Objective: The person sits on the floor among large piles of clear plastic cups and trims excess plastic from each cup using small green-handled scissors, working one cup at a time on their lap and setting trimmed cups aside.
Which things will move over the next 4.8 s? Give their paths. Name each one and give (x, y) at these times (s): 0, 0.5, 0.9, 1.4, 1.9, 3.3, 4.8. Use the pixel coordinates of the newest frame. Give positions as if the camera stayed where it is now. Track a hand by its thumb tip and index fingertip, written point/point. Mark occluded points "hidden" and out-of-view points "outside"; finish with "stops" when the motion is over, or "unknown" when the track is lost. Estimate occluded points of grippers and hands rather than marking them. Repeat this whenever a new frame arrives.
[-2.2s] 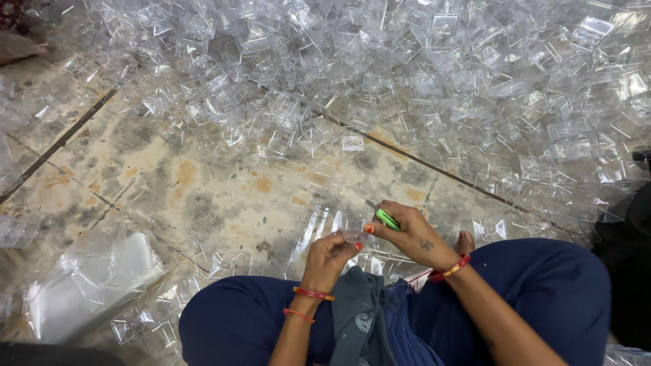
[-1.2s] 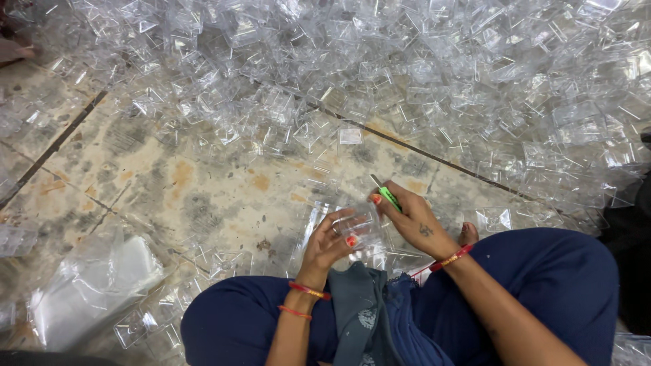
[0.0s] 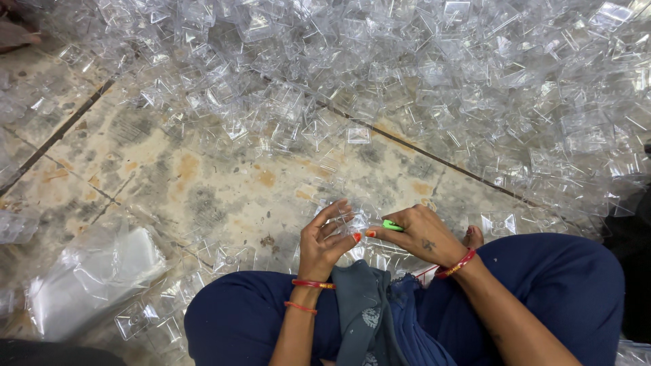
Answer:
green-handled cutter: (391, 225) (397, 191) (377, 219) (398, 185) (377, 212) (381, 206) (393, 191)
clear plastic cup: (354, 224) (298, 203) hidden hidden hidden hidden hidden
clear plastic cup: hidden hidden hidden (364, 194) (344, 224) (287, 199) hidden
left hand: (357, 240)/(345, 203) (316, 214)/(281, 193) (332, 193)/(289, 171) (374, 212)/(364, 198) (348, 247)/(330, 200) (304, 200)/(270, 182) (362, 198)/(360, 181)
right hand: (370, 234)/(398, 238) (386, 192)/(392, 212) (369, 222)/(378, 220) (382, 192)/(393, 182) (362, 246)/(376, 220) (367, 208)/(379, 217) (380, 196)/(382, 195)

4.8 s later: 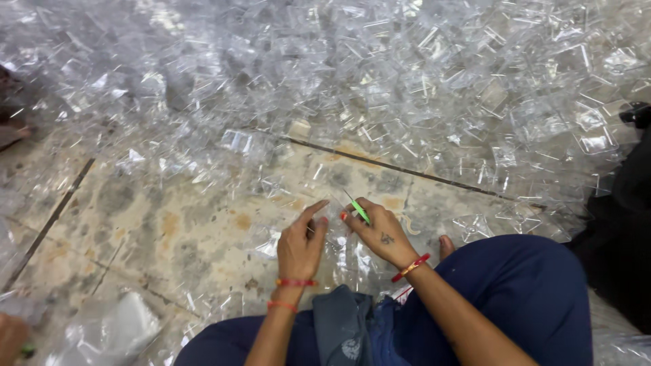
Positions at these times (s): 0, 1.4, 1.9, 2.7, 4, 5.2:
green-handled cutter: (359, 210) (390, 260) (391, 266) (375, 261) (374, 265) (350, 279)
clear plastic cup: (334, 208) (348, 282) (346, 293) (349, 295) (337, 272) (306, 282)
left hand: (328, 225)/(325, 207) (342, 300)/(344, 282) (336, 316)/(335, 306) (328, 279)/(347, 274) (312, 275)/(333, 251) (317, 291)/(300, 252)
right hand: (346, 219)/(351, 216) (355, 270)/(358, 266) (359, 275)/(357, 266) (357, 272)/(351, 267) (356, 265)/(357, 254) (332, 298)/(356, 292)

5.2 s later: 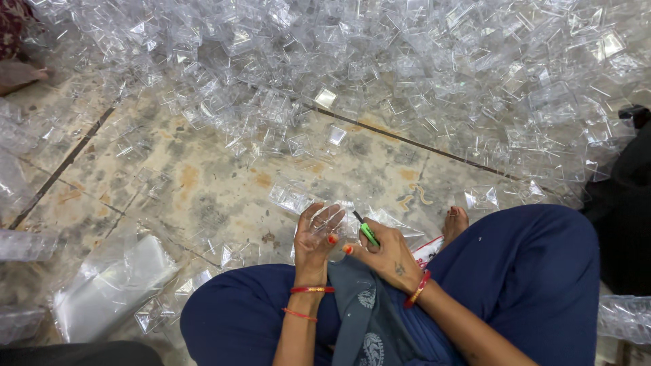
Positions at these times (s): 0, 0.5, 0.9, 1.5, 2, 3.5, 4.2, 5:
green-handled cutter: (367, 232) (366, 233) (367, 237) (367, 240) (367, 215) (386, 228) (384, 215) (387, 213)
clear plastic cup: (328, 230) (326, 230) (327, 229) (325, 226) (268, 191) hidden hidden hidden
clear plastic cup: hidden hidden hidden hidden hidden (359, 204) (361, 242) (353, 235)
left hand: (339, 236)/(322, 205) (338, 236)/(319, 205) (340, 234)/(319, 204) (340, 232)/(318, 204) (287, 182)/(252, 170) (347, 197)/(345, 185) (348, 251)/(351, 234) (348, 244)/(338, 219)
right hand: (350, 246)/(371, 246) (346, 241)/(372, 247) (348, 240)/(369, 254) (349, 238)/(372, 253) (369, 219)/(368, 242) (390, 194)/(378, 189) (356, 214)/(374, 229) (359, 211)/(374, 227)

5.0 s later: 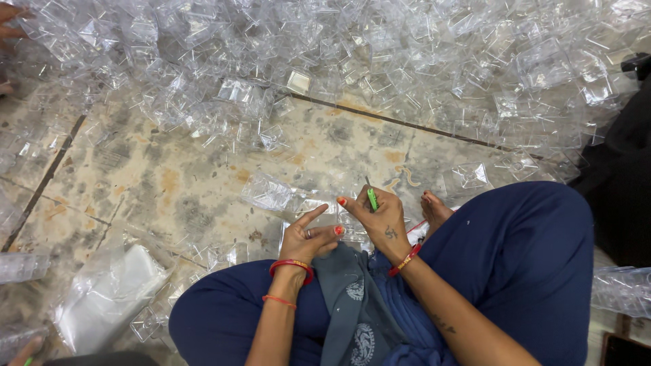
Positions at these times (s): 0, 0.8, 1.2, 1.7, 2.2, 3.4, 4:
green-handled cutter: (372, 198) (367, 203) (380, 196) (373, 198) (352, 209) hidden (380, 189)
clear plastic cup: (341, 224) (337, 223) (345, 221) (338, 216) (321, 209) hidden hidden
left hand: (337, 232)/(326, 207) (343, 240)/(337, 204) (339, 231)/(336, 201) (331, 220)/(325, 196) (329, 222)/(308, 189) (281, 146)/(259, 127) (328, 163)/(318, 156)
right hand: (343, 200)/(360, 214) (342, 200)/(355, 216) (361, 193)/(363, 203) (354, 194)/(346, 200) (332, 224)/(355, 222) (340, 203)/(340, 230) (371, 180)/(363, 179)

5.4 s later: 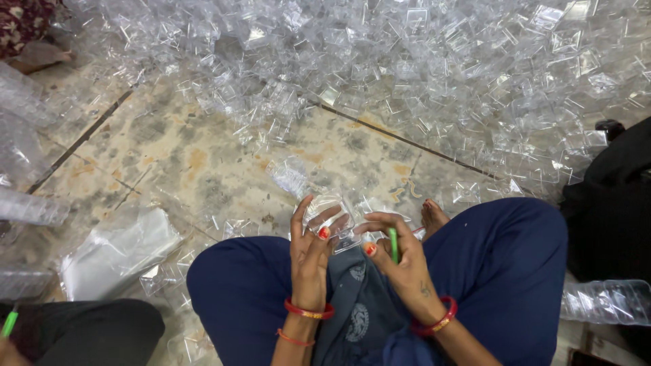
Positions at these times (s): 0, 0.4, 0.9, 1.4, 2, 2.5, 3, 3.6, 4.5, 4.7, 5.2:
green-handled cutter: (393, 244) (388, 261) (382, 259) (371, 223) (375, 216) (377, 212) (382, 224) (391, 155) (362, 186) (359, 186) (380, 149)
clear plastic cup: (339, 224) (337, 233) (327, 243) (321, 200) (323, 193) (325, 227) (325, 246) (234, 165) hidden hidden hidden
left hand: (325, 229)/(310, 197) (326, 249)/(328, 207) (312, 264)/(312, 206) (324, 224)/(313, 168) (340, 218)/(313, 158) (353, 272)/(323, 192) (356, 288)/(321, 207) (254, 155)/(222, 144) (272, 115)/(241, 98) (280, 99)/(250, 87) (327, 125)/(321, 115)
right hand: (367, 249)/(367, 225) (351, 277)/(367, 245) (366, 273)/(375, 266) (346, 235)/(373, 236) (351, 224)/(379, 226) (360, 253)/(385, 225) (360, 265)/(384, 240) (377, 156)/(384, 164) (354, 191)/(361, 185) (352, 192)/(360, 188) (371, 148)/(373, 140)

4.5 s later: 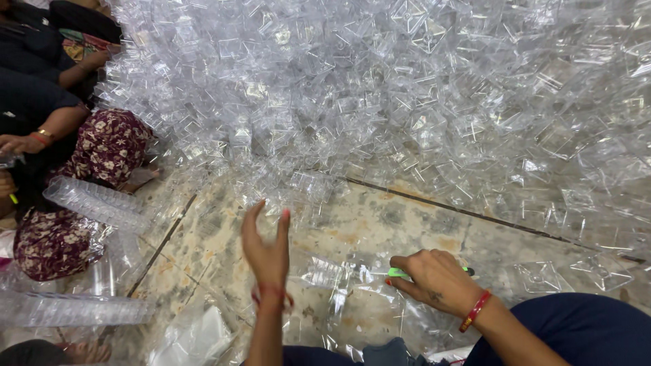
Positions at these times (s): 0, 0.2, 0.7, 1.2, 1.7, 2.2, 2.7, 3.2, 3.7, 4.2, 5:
green-handled cutter: (400, 272) (396, 273) (413, 228) (425, 278) (430, 295) (424, 299) (417, 303) (420, 308) (413, 317) (414, 316) (410, 302)
clear plastic cup: hidden hidden (359, 201) (373, 272) (383, 297) (382, 316) (375, 303) (371, 302) (370, 310) (367, 301) (291, 259)
left hand: (293, 213)/(264, 201) (307, 184)/(280, 178) (347, 214)/(340, 205) (367, 303)/(362, 294) (376, 309)/(358, 279) (353, 306)/(368, 278) (364, 307)/(364, 275) (388, 314)/(357, 277) (389, 319)/(355, 290) (381, 313)/(344, 291) (304, 260)/(274, 255)
right hand: (389, 281)/(399, 270) (388, 282)/(398, 273) (400, 230)/(404, 217) (406, 264)/(404, 264) (406, 294)/(407, 285) (407, 283)/(402, 293) (393, 310)/(423, 315) (398, 305)/(431, 325) (389, 318)/(423, 329) (400, 313)/(410, 321) (391, 301)/(409, 318)

